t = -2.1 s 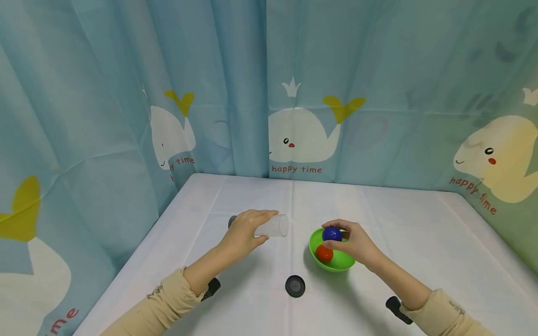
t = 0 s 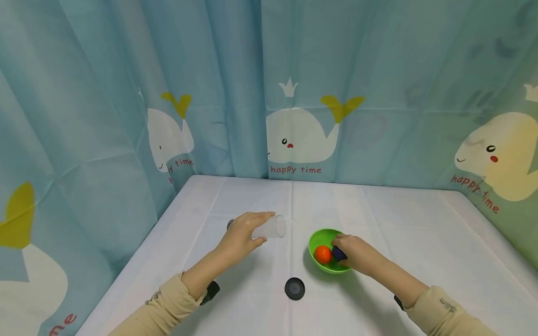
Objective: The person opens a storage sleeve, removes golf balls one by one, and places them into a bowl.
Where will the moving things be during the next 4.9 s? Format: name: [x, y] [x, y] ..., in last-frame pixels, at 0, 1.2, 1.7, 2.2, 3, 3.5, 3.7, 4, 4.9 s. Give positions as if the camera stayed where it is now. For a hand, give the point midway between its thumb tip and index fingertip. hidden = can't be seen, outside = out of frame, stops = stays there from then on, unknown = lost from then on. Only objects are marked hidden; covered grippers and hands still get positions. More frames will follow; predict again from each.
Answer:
clear plastic sleeve with dark base: [257, 226] [257, 226] [256, 226] [256, 226] [257, 228] [258, 229] [263, 228] [264, 227] [272, 224]
right hand: [337, 259] [336, 258] [335, 249] [329, 241] [328, 230] [326, 228] [324, 227] [321, 227] [313, 229]

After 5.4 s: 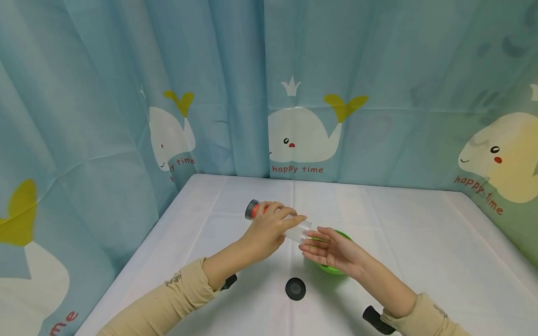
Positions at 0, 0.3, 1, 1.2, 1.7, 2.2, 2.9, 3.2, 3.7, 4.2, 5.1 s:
clear plastic sleeve with dark base: [279, 221] [278, 222] [270, 221] [269, 221] [263, 223] [261, 222] [258, 222] [254, 221] [253, 222] [258, 223] [260, 232]
orange golf ball: [260, 212] [278, 222] [316, 244] [318, 243] [323, 239] [323, 236] [329, 232] [330, 225] [327, 229] [332, 233] [332, 238]
left hand: [294, 226] [293, 227] [287, 226] [285, 226] [280, 226] [275, 224] [268, 221] [264, 219] [260, 219] [264, 220] [263, 228]
right hand: [311, 231] [309, 231] [308, 233] [310, 232] [317, 229] [318, 228] [323, 228] [323, 225] [320, 231] [325, 235] [326, 241]

